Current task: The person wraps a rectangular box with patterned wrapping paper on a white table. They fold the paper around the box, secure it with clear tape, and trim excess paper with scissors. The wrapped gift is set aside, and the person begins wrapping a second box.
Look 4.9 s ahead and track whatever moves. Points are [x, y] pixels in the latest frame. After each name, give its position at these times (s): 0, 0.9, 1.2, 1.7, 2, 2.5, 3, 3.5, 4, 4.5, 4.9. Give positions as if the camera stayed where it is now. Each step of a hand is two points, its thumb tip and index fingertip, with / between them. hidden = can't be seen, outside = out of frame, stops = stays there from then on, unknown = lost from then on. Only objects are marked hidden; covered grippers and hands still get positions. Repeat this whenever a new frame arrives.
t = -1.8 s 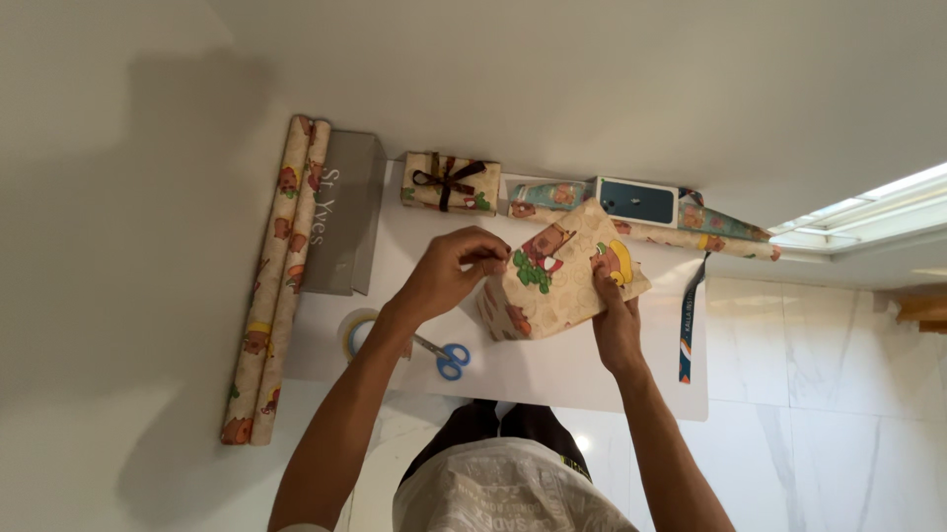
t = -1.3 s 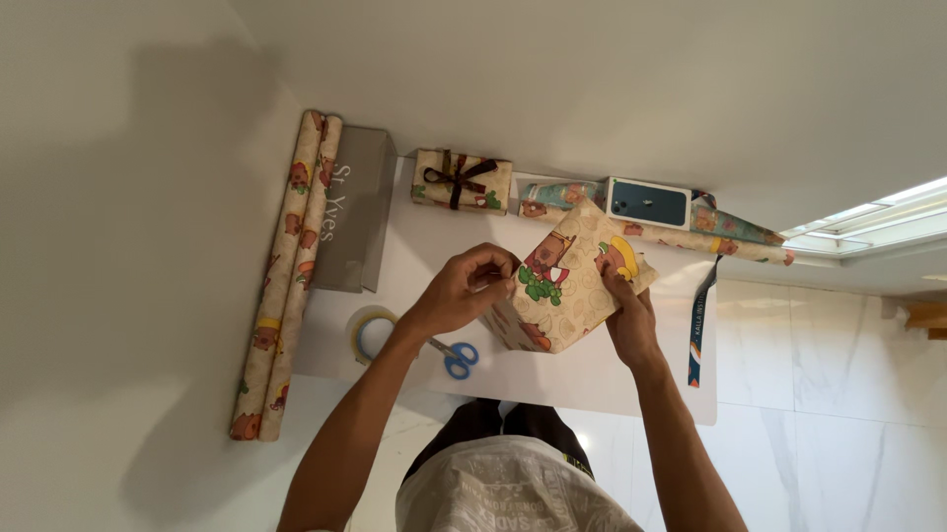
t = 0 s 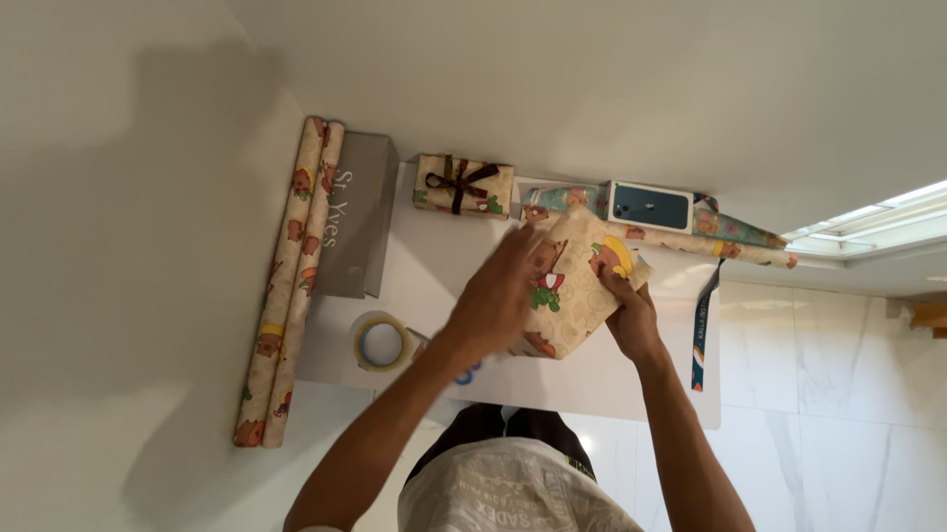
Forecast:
large box in cream cartoon wrapping paper: [574, 281] [567, 269] [569, 270] [564, 278] [564, 270] [572, 263] [566, 280] [572, 289] [599, 300] [609, 302] [596, 292]
roll of clear tape: [380, 341] [380, 341] [380, 341] [380, 341] [380, 341] [371, 336] [370, 335] [451, 368] [484, 457] outside [511, 514]
left hand: [534, 278]/[546, 238] [575, 309]/[568, 251] [542, 296]/[537, 245] [447, 346]/[444, 323] [463, 359]/[448, 338] [438, 334]/[409, 321] [423, 341]/[420, 339] [491, 368]/[477, 373] [442, 355]/[463, 360] [503, 395]/[507, 348] [543, 403]/[532, 359]
right hand: [611, 274]/[605, 252] [553, 303]/[573, 241] [541, 305]/[546, 249] [539, 311]/[541, 266] [528, 320]/[528, 288] [518, 324]/[529, 274] [530, 329]/[538, 288] [540, 337]/[530, 311] [564, 359]/[562, 324] [566, 376]/[566, 337] [553, 378]/[555, 356]

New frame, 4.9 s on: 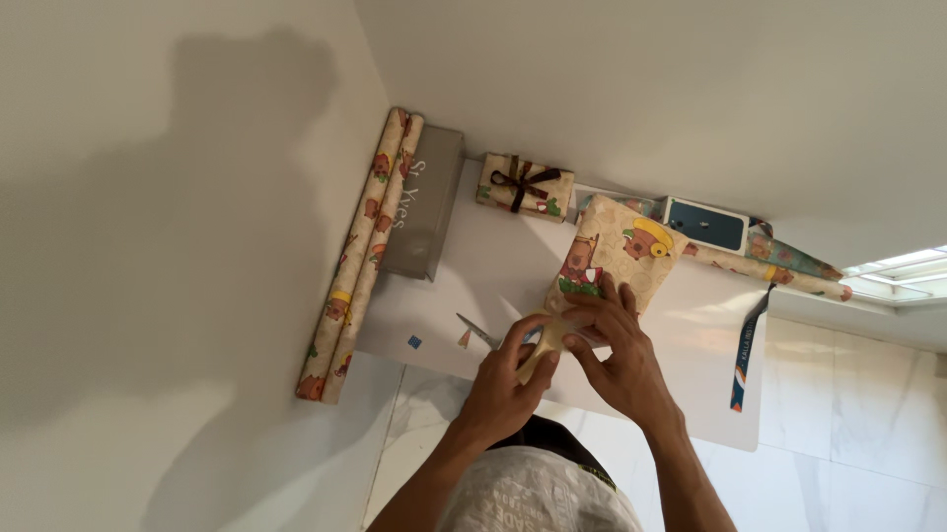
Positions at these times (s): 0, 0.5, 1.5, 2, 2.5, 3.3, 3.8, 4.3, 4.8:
large box in cream cartoon wrapping paper: [617, 260] [610, 257] [603, 260] [605, 254] [606, 254] [603, 250] [603, 245] [603, 241] [606, 237]
roll of clear tape: [543, 346] [531, 340] [562, 338] [563, 337] [563, 335] hidden hidden [543, 273] [547, 281]
left hand: [556, 357]/[549, 319] [563, 357]/[550, 319] [576, 351]/[567, 294] [576, 344]/[569, 293] [578, 344]/[564, 282] [583, 339]/[596, 311] [561, 329]/[572, 315] [566, 329]/[569, 307] [583, 318]/[583, 314]
right hand: [567, 337]/[571, 317] [567, 339]/[568, 330] [584, 333]/[587, 325] [585, 326]/[585, 315] [594, 326]/[594, 321] [600, 328]/[593, 331] [600, 324]/[586, 324] [590, 325]/[577, 325] [585, 324]/[578, 321]

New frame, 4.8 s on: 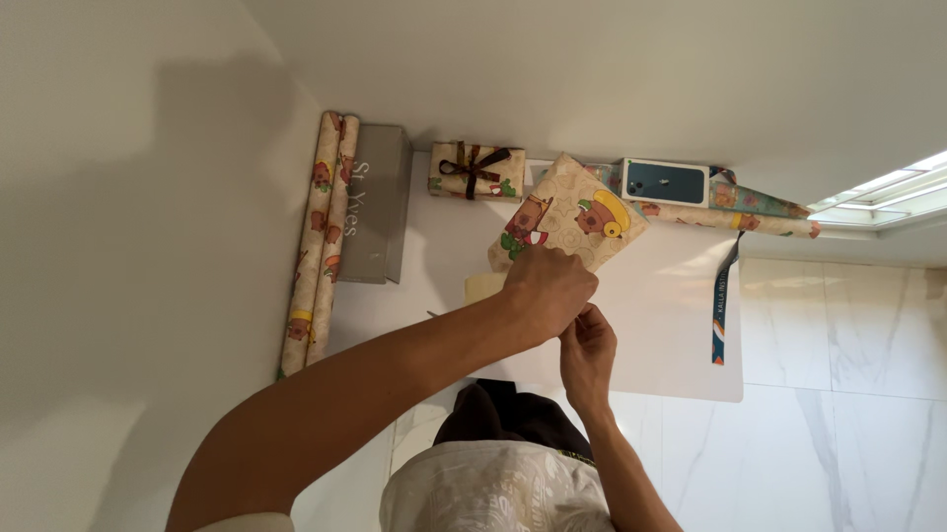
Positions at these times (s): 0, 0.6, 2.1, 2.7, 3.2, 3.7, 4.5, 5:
large box in cream cartoon wrapping paper: [570, 222] [568, 218] [578, 233] [583, 234] [587, 232] [581, 228] [588, 223] [592, 219]
roll of clear tape: [485, 291] [477, 288] [524, 281] hidden hidden hidden hidden hidden
blue-handled scissors: [438, 315] [438, 315] [438, 315] [438, 315] [438, 315] [438, 315] [438, 315] [460, 320]
left hand: [558, 308]/[557, 304] [545, 307]/[545, 304] [529, 291]/[508, 273] [516, 276]/[505, 251] [522, 280]/[503, 254] [520, 268]/[530, 257] [499, 280]/[508, 266] [494, 266]/[514, 273]
right hand: [564, 312]/[557, 310] [550, 309]/[562, 303] [546, 294]/[547, 284] [553, 295]/[536, 281] [541, 304]/[540, 283] [549, 293]/[532, 276] [522, 351]/[520, 336] [509, 362]/[500, 336]

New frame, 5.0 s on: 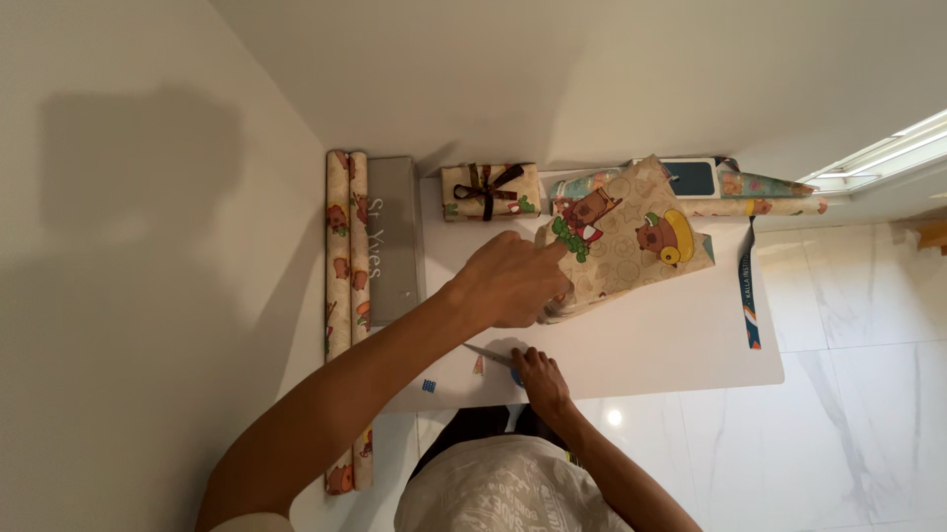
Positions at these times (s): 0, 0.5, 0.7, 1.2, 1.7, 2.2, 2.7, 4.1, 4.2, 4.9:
large box in cream cartoon wrapping paper: [621, 236] [607, 240] [607, 238] [609, 241] [598, 238] [572, 223] [576, 228] [579, 245] [580, 248] [586, 264]
roll of clear tape: hidden [531, 283] [529, 288] [525, 283] [510, 279] [493, 284] [490, 287] [482, 288] [484, 289] [478, 307]
blue-handled scissors: [511, 364] [533, 371] [551, 386] [547, 374] [539, 363] [527, 364] [530, 363] [523, 370] stops
left hand: [527, 296]/[546, 300] [517, 304]/[542, 301] [529, 298]/[548, 277] [525, 295]/[535, 265] [517, 294]/[525, 266] [500, 302]/[502, 270] [503, 305]/[501, 269] [490, 306]/[489, 273] [492, 305]/[489, 275] [490, 318]/[490, 290]
right hand: [531, 378]/[518, 353] [546, 384]/[532, 356] [554, 407]/[540, 381] [548, 385]/[531, 376] [547, 377]/[521, 367] [526, 393]/[510, 364] [518, 380]/[514, 360] [514, 387]/[509, 375] [515, 392]/[510, 380] [525, 382]/[510, 382]

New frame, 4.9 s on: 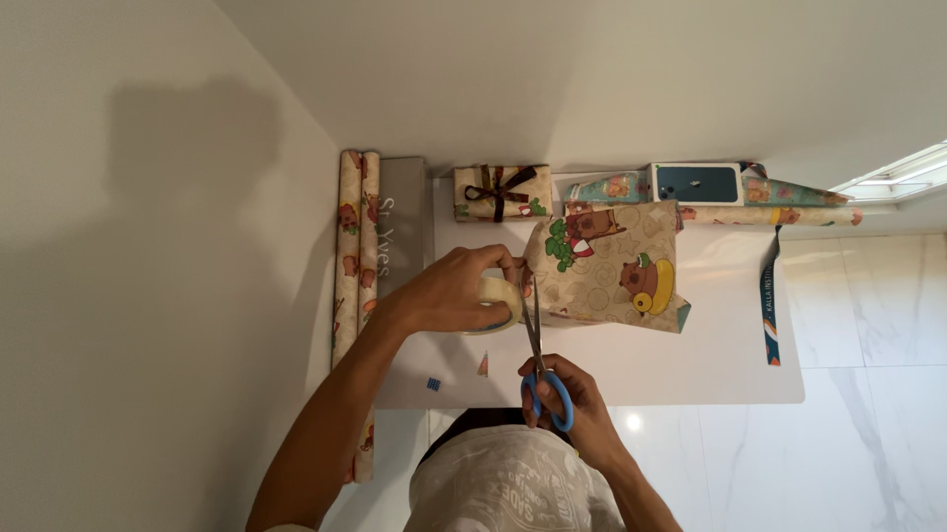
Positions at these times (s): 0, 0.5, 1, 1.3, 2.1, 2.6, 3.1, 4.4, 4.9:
large box in cream cartoon wrapping paper: [607, 266] [604, 266] [604, 266] [604, 266] [604, 266] [592, 271] [590, 263] [591, 217] [588, 222]
roll of clear tape: [494, 303] [469, 308] [472, 325] [474, 331] [473, 330] [487, 334] [482, 330] [539, 329] [489, 350]
blue-handled scissors: [539, 369] [553, 389] [534, 356] [533, 358] [528, 361] [520, 367] stops
left hand: [506, 315]/[507, 286] [475, 318]/[477, 288] [481, 338]/[476, 312] [477, 345]/[471, 320] [479, 342]/[471, 317] [493, 343]/[485, 315] [490, 343]/[483, 311] [547, 298]/[540, 268] [500, 356]/[496, 333]
right hand: [536, 380]/[522, 379] [553, 427]/[541, 392] [549, 374]/[547, 345] [558, 372]/[547, 347] [549, 374]/[536, 352] [538, 327]/[532, 270] [547, 324]/[536, 285] [633, 281]/[625, 257] [562, 378]/[554, 360]

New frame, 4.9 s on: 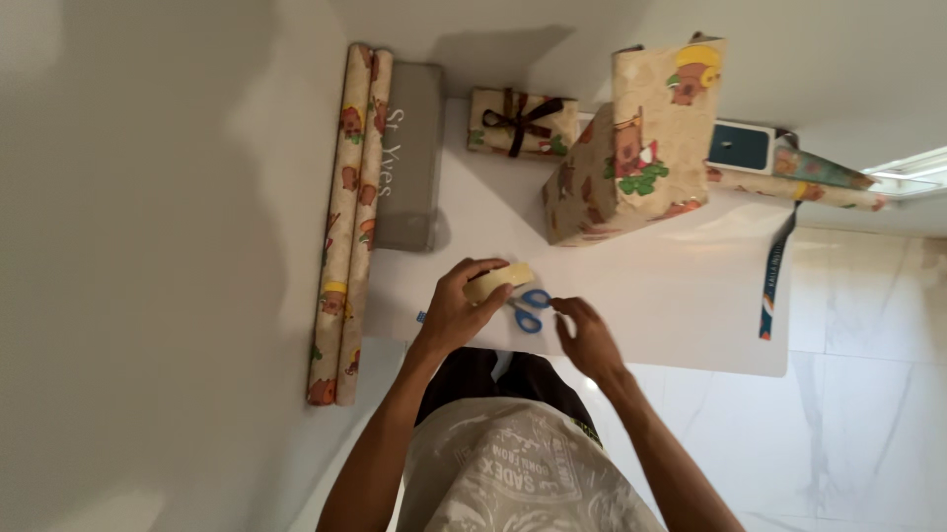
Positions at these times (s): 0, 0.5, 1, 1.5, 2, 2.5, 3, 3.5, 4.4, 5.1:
large box in cream cartoon wrapping paper: [639, 145] [639, 145] [639, 145] [639, 145] [639, 145] [639, 145] [639, 145] [639, 145] [661, 143] [665, 143]
roll of clear tape: [499, 281] [479, 291] [482, 283] [481, 278] [486, 286] [520, 292] [536, 288] [551, 267] [577, 229] hidden
blue-handled scissors: [522, 306] [528, 304] [556, 317] [518, 283] [545, 275] [631, 264] [613, 270] [683, 226] [682, 181] [682, 186]
left hand: [510, 287]/[506, 264] [491, 307]/[485, 277] [497, 300]/[487, 264] [503, 307]/[492, 268] [513, 308]/[507, 273] [542, 308]/[537, 272] [554, 309]/[553, 272] [576, 274]/[622, 221] [595, 238]/[600, 213] [603, 235]/[608, 215]
right hand: [559, 319]/[553, 300] [545, 315]/[544, 290] [537, 346]/[542, 310] [506, 288]/[518, 266] [527, 296]/[541, 270] [587, 298]/[610, 265] [565, 295]/[584, 275] [631, 250]/[656, 230] [637, 224]/[657, 197] [645, 228]/[665, 194]

